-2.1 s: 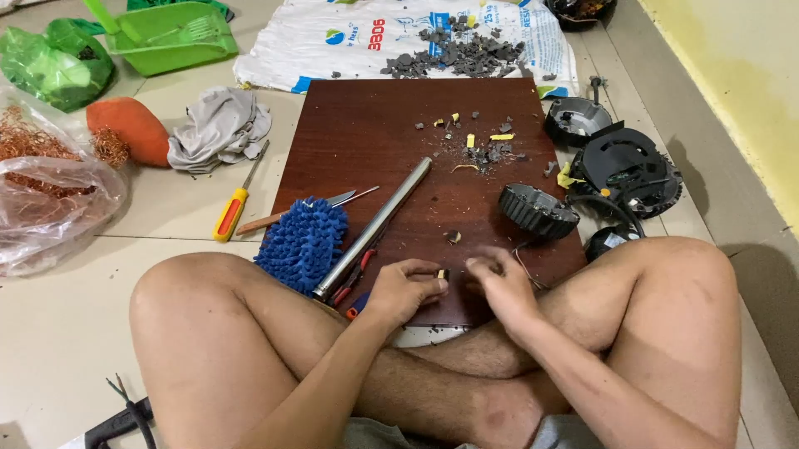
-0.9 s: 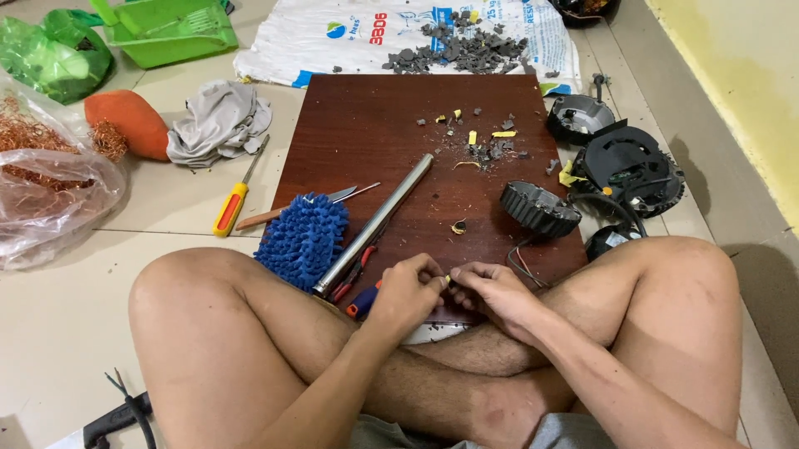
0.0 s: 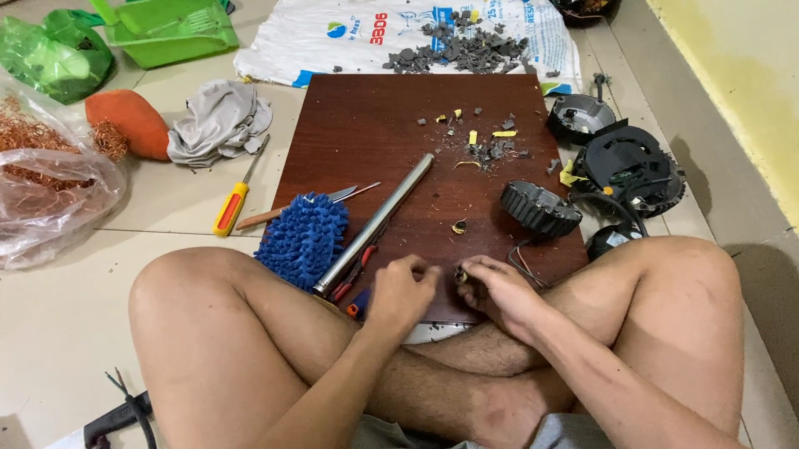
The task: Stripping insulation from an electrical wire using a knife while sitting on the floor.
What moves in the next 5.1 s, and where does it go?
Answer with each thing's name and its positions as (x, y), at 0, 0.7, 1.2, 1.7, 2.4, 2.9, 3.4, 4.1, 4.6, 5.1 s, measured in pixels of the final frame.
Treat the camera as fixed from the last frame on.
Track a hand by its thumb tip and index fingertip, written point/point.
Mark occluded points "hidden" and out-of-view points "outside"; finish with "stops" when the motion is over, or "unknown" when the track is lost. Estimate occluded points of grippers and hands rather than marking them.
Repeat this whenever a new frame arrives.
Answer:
small black coil piece with yellow tape: (461, 276) (465, 265) (460, 263) (467, 257) (466, 257) (470, 260) (473, 261) (471, 263) (466, 268) (462, 272)
wooden-handled knife: (295, 210) (295, 210) (295, 210) (298, 204) (310, 172) (373, 251) (397, 245) (439, 344) (432, 351) (430, 356)
blue microfiber mop cloth: (301, 241) (301, 241) (346, 210) (321, 243) stops
left hand: (437, 276)/(430, 274) (363, 247)/(362, 245) (332, 242)/(331, 225) (289, 218)/(280, 211) (311, 205)/(300, 195) (396, 267)/(374, 261) (400, 249)/(404, 268) (456, 294)/(469, 304) (453, 286)/(467, 303) (457, 293)/(468, 314)
right hand: (464, 263)/(461, 264) (469, 253)/(476, 253) (465, 252)/(468, 255) (472, 248)/(469, 252) (470, 254)/(466, 249) (478, 261)/(471, 256) (479, 266)/(473, 251) (481, 266)/(470, 262) (478, 265)/(461, 255) (471, 264)/(465, 270)

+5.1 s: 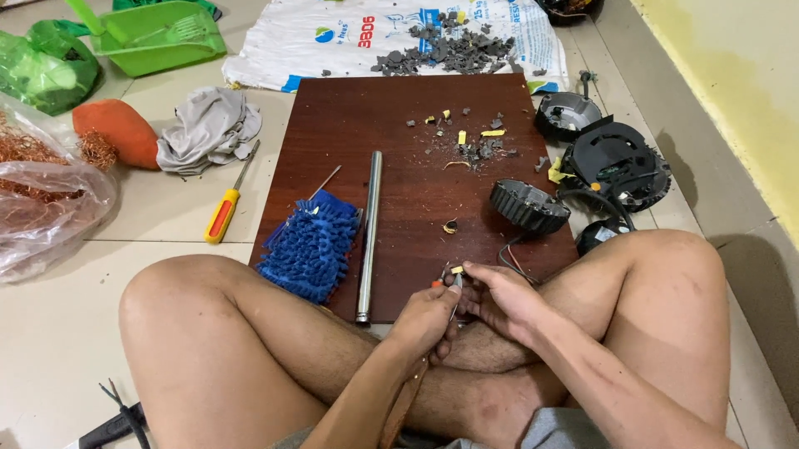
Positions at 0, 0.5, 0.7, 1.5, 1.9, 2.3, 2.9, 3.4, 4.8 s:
small black coil piece with yellow tape: (457, 269) (457, 269) (457, 269) (457, 269) (459, 270) (472, 271) (463, 272) (463, 274) (456, 286)
right hand: (465, 261)/(460, 267) (464, 261)/(457, 268) (464, 261)/(458, 269) (466, 260)/(460, 269) (464, 255)/(461, 265) (485, 245)/(465, 271) (469, 262)/(473, 271) (466, 264)/(469, 274) (456, 268)/(451, 277)

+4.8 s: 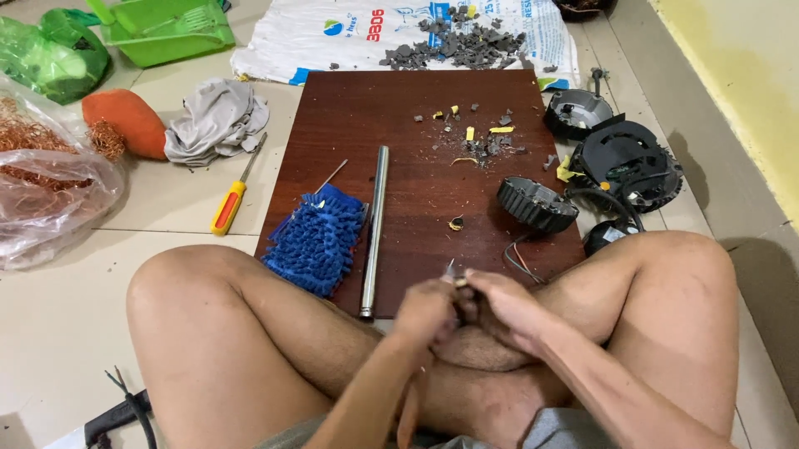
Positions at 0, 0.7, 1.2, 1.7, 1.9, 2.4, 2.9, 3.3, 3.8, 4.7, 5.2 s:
small black coil piece with yellow tape: (461, 283) (464, 276) (467, 274) (451, 279) (450, 281) (463, 281) (459, 279) (462, 270) (465, 263) (459, 269) (462, 271)
left hand: (451, 285)/(457, 298) (460, 291)/(469, 314) (455, 290)/(466, 310) (453, 288)/(450, 290) (448, 287)/(444, 291) (448, 287)/(438, 292) (446, 285)/(436, 288) (437, 278)/(433, 285) (456, 285)/(460, 294) (453, 286)/(459, 295) (452, 290)/(460, 301)
right hand: (461, 266)/(456, 275) (476, 266)/(468, 273) (474, 260)/(473, 272) (456, 273)/(443, 268) (455, 275)/(445, 271) (470, 271)/(473, 283) (467, 259)/(468, 280) (475, 253)/(473, 271) (469, 257)/(471, 264) (465, 269)/(463, 268) (466, 271)/(461, 266)

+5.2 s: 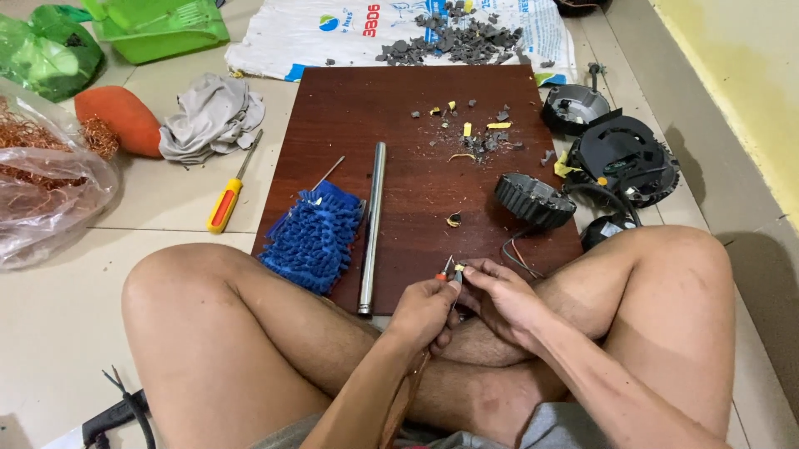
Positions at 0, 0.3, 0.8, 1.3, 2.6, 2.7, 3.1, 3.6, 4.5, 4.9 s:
small black coil piece with yellow tape: (459, 268) (457, 269) (458, 270) (452, 270) (449, 280) (452, 277) (457, 272) (458, 268) (462, 272) (465, 260)
left hand: (449, 287)/(457, 298) (449, 286)/(457, 297) (451, 286)/(459, 298) (448, 282)/(448, 291) (446, 276)/(444, 279) (453, 280)/(447, 280) (437, 270)/(441, 285) (450, 286)/(459, 304) (458, 291)/(467, 316) (441, 276)/(454, 281)
right hand: (463, 268)/(458, 263) (461, 271)/(454, 269) (461, 270)/(456, 268) (456, 265)/(453, 270) (448, 263)/(450, 282) (450, 259)/(452, 281) (458, 258)/(457, 273) (465, 265)/(463, 264) (464, 268)/(464, 267) (475, 266)/(465, 248)

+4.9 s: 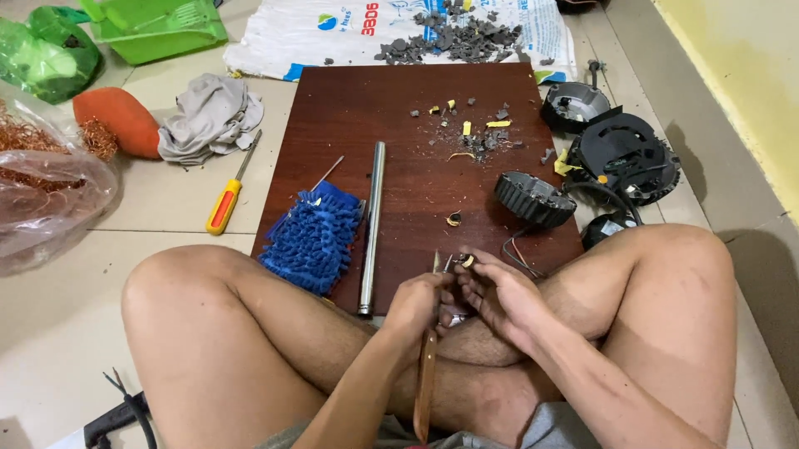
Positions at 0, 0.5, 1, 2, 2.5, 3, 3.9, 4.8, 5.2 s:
small black coil piece with yellow tape: (466, 259) (460, 260) (466, 258) (465, 262) (473, 263) (473, 263) (471, 268) stops
wooden-handled knife: (429, 342) (434, 341) (427, 342) (430, 348) (430, 348) (433, 349) (429, 351) (410, 339) (426, 352)
left hand: (442, 275)/(454, 281) (443, 273)/(455, 281) (440, 273)/(447, 279) (451, 277)/(462, 294) (455, 279)/(461, 288) (461, 283)/(467, 292) (462, 285)/(468, 297) (415, 264)/(431, 277) (458, 291)/(466, 302)
right hand: (476, 265)/(466, 247) (459, 269)/(459, 245) (468, 259)/(464, 244) (466, 260)/(459, 254) (481, 247)/(480, 258) (483, 246)/(475, 265) (480, 246)/(473, 265) (476, 255)/(473, 278) (479, 253)/(476, 275)

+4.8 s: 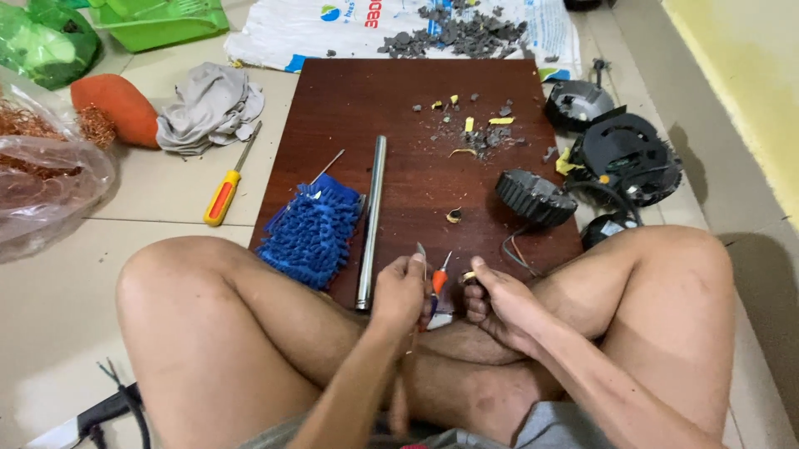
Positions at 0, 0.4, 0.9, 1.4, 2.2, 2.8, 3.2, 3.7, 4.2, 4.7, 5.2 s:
wooden-handled knife: (409, 337) (426, 350) (426, 351) (433, 351) (428, 353) stops
left hand: (414, 262)/(430, 275) (457, 289)/(465, 300) (458, 293)/(464, 302) (463, 292)/(471, 302) (460, 294)/(466, 303) (459, 290)/(466, 303) (458, 289)/(464, 304) (456, 291)/(464, 303) (459, 289)/(467, 300) (435, 275)/(440, 283) (456, 294)/(462, 305)

